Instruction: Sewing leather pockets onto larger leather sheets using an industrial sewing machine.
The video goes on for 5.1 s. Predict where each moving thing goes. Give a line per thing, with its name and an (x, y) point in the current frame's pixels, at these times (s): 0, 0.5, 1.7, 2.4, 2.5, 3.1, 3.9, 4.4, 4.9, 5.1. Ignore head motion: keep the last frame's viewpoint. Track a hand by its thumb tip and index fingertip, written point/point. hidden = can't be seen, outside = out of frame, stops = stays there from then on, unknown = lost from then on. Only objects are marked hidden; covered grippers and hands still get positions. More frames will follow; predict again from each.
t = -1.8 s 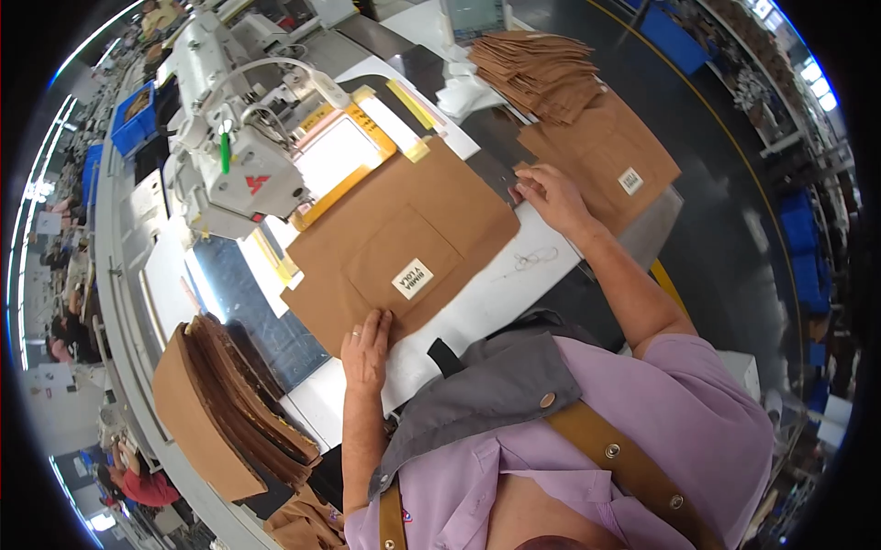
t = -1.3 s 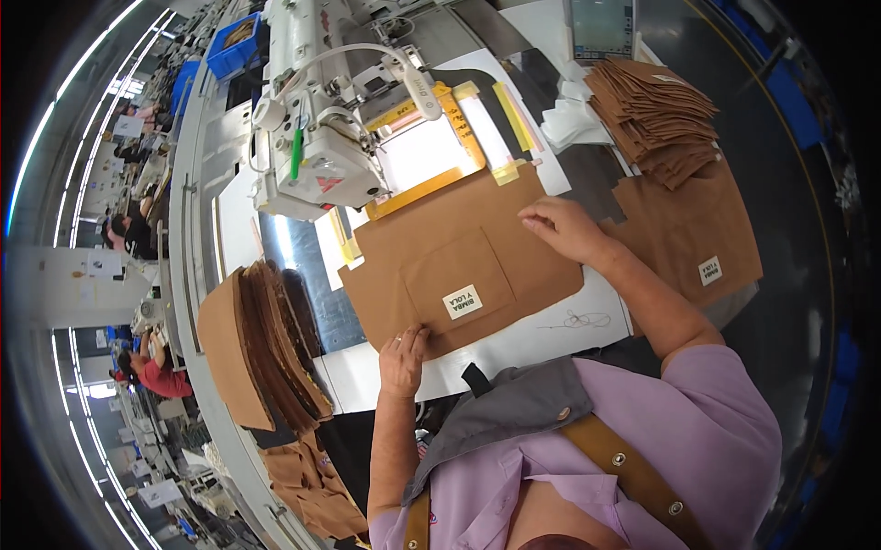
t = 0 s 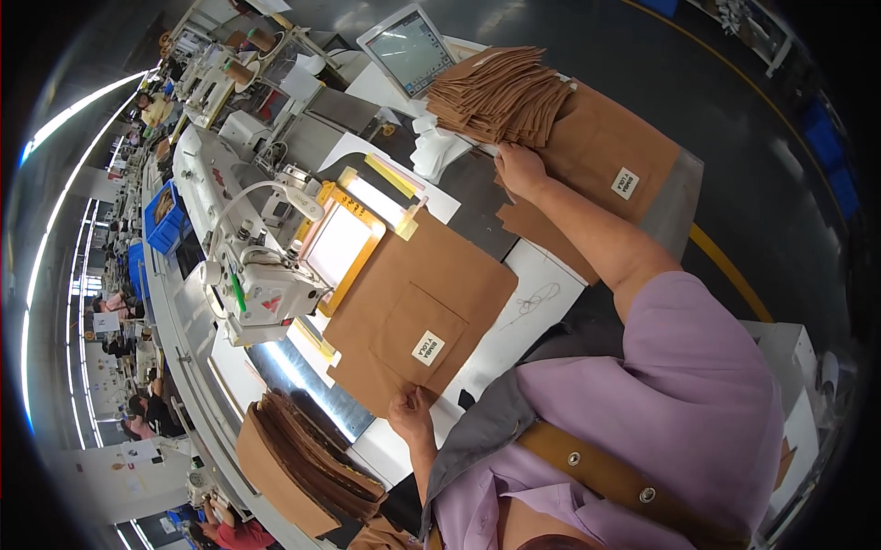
metal thread snips on a cord: (482, 146) (507, 225) (529, 255) (562, 275) (563, 276) (434, 367) (439, 368) (441, 372) (464, 229) (469, 133)
left hand: (420, 389)/(413, 394) (423, 389)/(420, 393) (426, 388)/(423, 392) (426, 387)/(424, 392) (426, 387)/(425, 392) (428, 388)/(428, 389) (428, 389)/(429, 389) (428, 386)/(430, 387) (397, 470)/(397, 472) (419, 492)/(417, 498)
right hand: (494, 160)/(499, 154) (478, 170)/(484, 168) (473, 137)/(469, 142) (566, 280)/(556, 276) (566, 281)/(556, 276) (438, 378)/(431, 368) (442, 377)/(439, 366) (442, 382)/(439, 372) (454, 246)/(452, 229) (456, 150)/(453, 133)

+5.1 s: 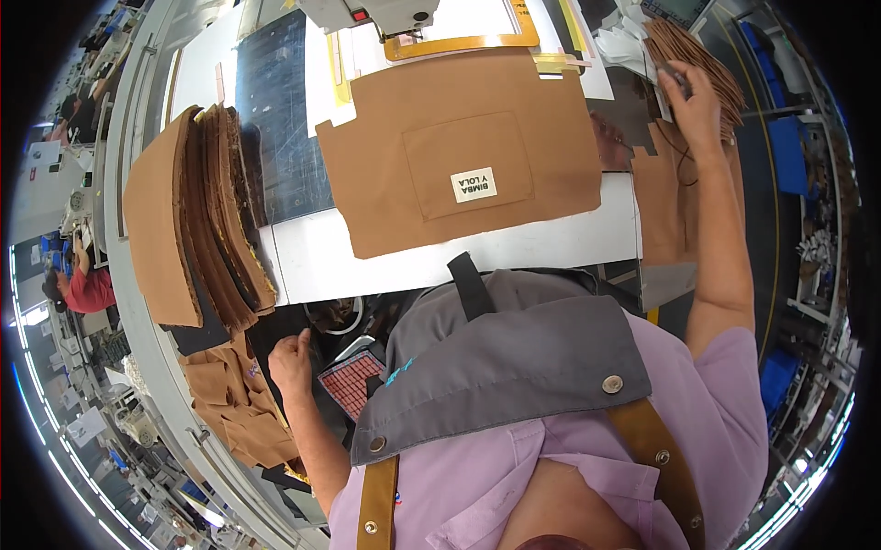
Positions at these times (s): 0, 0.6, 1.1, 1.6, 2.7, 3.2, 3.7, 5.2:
brown sheet with sewn labeled pocket: (460, 147) (459, 156) (461, 154) (572, 159) (678, 181) (682, 196) (709, 195) (709, 195)
metal thread snips on a cord: (676, 80) (627, 81) stops
left hand: (307, 331)/(300, 335) (359, 219)/(322, 220) (357, 210)/(347, 202) (438, 178)/(411, 145) (642, 232)/(633, 232) (580, 219)/(569, 218) (425, 197)/(422, 198) (384, 192)/(386, 197)
right hand: (659, 75)/(665, 65) (636, 95)/(633, 74) (586, 145)/(600, 139) (647, 130)/(646, 124) (743, 218)/(741, 220) (746, 191)/(748, 191) (622, 43)/(624, 42) (607, 44)/(611, 51)

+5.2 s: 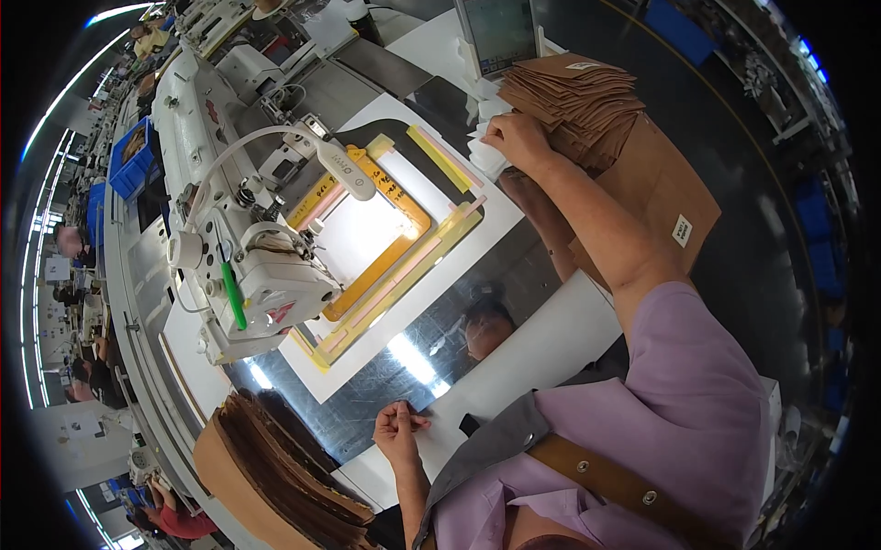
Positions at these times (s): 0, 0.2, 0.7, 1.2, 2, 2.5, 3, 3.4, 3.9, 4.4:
thin white backing piece: hidden hidden hidden hidden hidden hidden (486, 132) (494, 133) (410, 317) (390, 294)
left hand: (401, 406)/(404, 406) (400, 405)/(404, 406) (399, 405)/(403, 406) (397, 405)/(402, 406) (396, 404)/(400, 404) (395, 402)/(397, 402) (396, 403)/(398, 402) (400, 401)/(402, 400) (409, 315)/(404, 305) (369, 312)/(361, 306)
right hand: (483, 140)/(491, 143) (481, 142)/(487, 141) (491, 107)/(492, 106) (496, 107)/(495, 107) (499, 113)/(498, 111) (494, 150)/(496, 146) (496, 146)/(498, 140) (499, 138)/(499, 137) (434, 318)/(427, 305) (433, 319)/(413, 270)

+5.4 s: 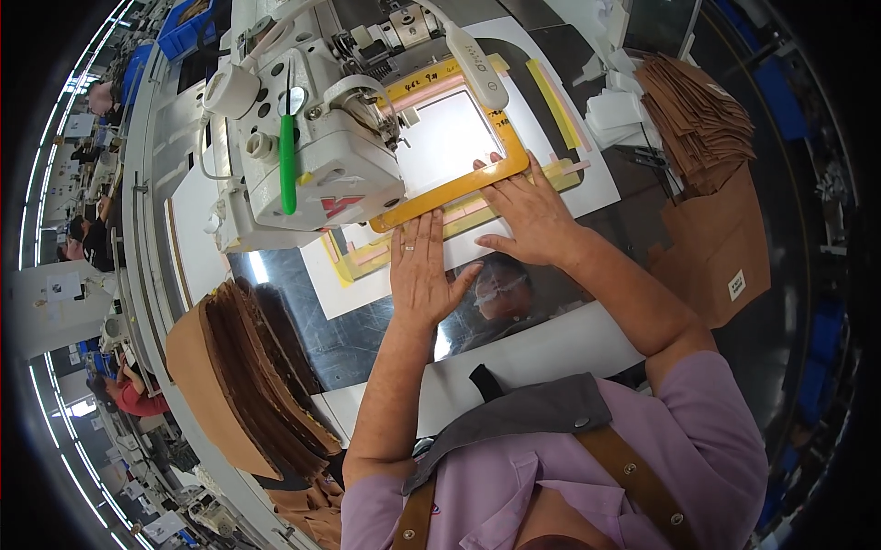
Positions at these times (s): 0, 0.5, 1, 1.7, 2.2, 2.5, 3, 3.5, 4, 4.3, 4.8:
plain brown leather sheet: (209, 396) (209, 396) (209, 396) (209, 396) (209, 396) (210, 415) (211, 386) (355, 372) (490, 338) (493, 340) (497, 427)
left hand: (481, 262)/(429, 210) (471, 254)/(417, 211) (471, 249)/(418, 210) (474, 238)/(417, 202) (339, 261)/(320, 253) (204, 343)/(204, 343) (190, 373)/(195, 371) (445, 397)/(441, 376) (422, 315)/(391, 290) (421, 308)/(402, 290) (372, 442)/(338, 387)
right hand: (479, 240)/(481, 178) (479, 240)/(478, 178) (483, 221)/(491, 164) (498, 201)/(522, 165) unknown

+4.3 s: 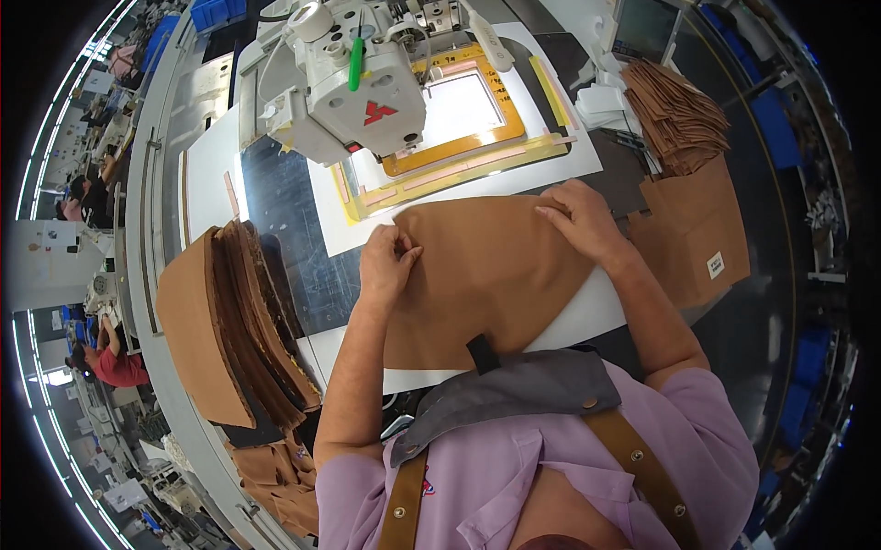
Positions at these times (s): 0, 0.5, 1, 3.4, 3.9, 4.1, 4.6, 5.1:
plain brown leather sheet: (485, 279) (495, 298) (478, 232) (459, 118) stops
left hand: (417, 258)/(401, 239) (364, 339)/(339, 282) (379, 207)/(376, 215) (383, 221)/(368, 191) (407, 217)/(369, 183) (405, 232)/(367, 198) (404, 231)/(360, 199) (404, 230)/(367, 196)
right hand: (544, 213)/(546, 203) (621, 239)/(628, 221) (523, 153)/(533, 153) (546, 132)/(546, 101) (547, 155)/(546, 117) (550, 152)/(547, 117) (553, 153)/(546, 130) (553, 159)/(545, 143)

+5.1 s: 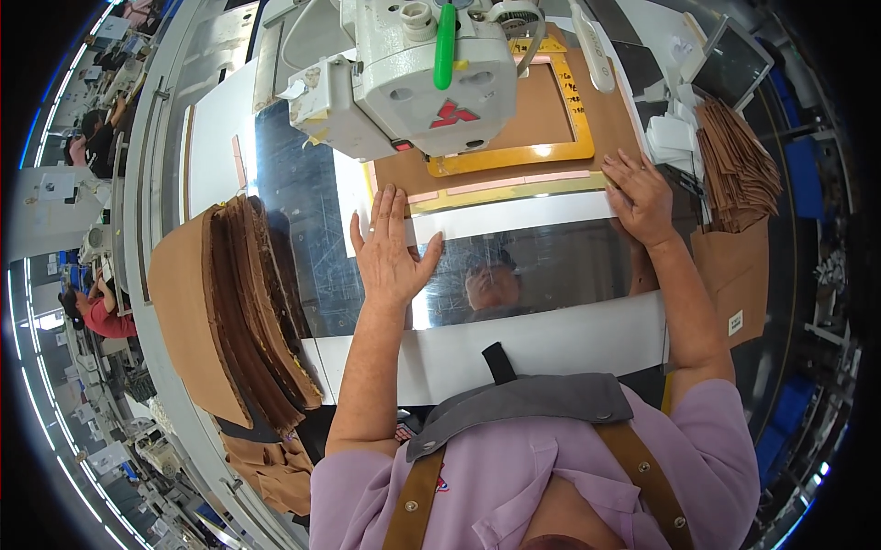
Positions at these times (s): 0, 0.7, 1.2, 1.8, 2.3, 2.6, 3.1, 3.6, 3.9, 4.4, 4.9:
brown pocket with white label: hidden (749, 136) (749, 136) (749, 136) (749, 136) (749, 136) (749, 136) (744, 130) (747, 134) (543, 212) (513, 232)
left hand: (435, 238)/(398, 193) (423, 240)/(387, 196) (431, 233)/(391, 187) (431, 236)/(388, 191) (431, 236)/(386, 191) (424, 236)/(380, 192) (425, 242)/(414, 213) (425, 243)/(417, 214) (429, 240)/(420, 212) (481, 200)/(476, 185) (450, 213)/(441, 195)
right hand: (611, 188)/(606, 168) (606, 209)/(615, 164) (619, 199)/(625, 161) (622, 197)/(627, 162) (621, 196)/(631, 161) (615, 196)/(628, 162) (660, 172)/(668, 165) (750, 146)/(752, 148) (761, 148)/(757, 151) (532, 275)/(542, 272) (520, 184)/(523, 179)

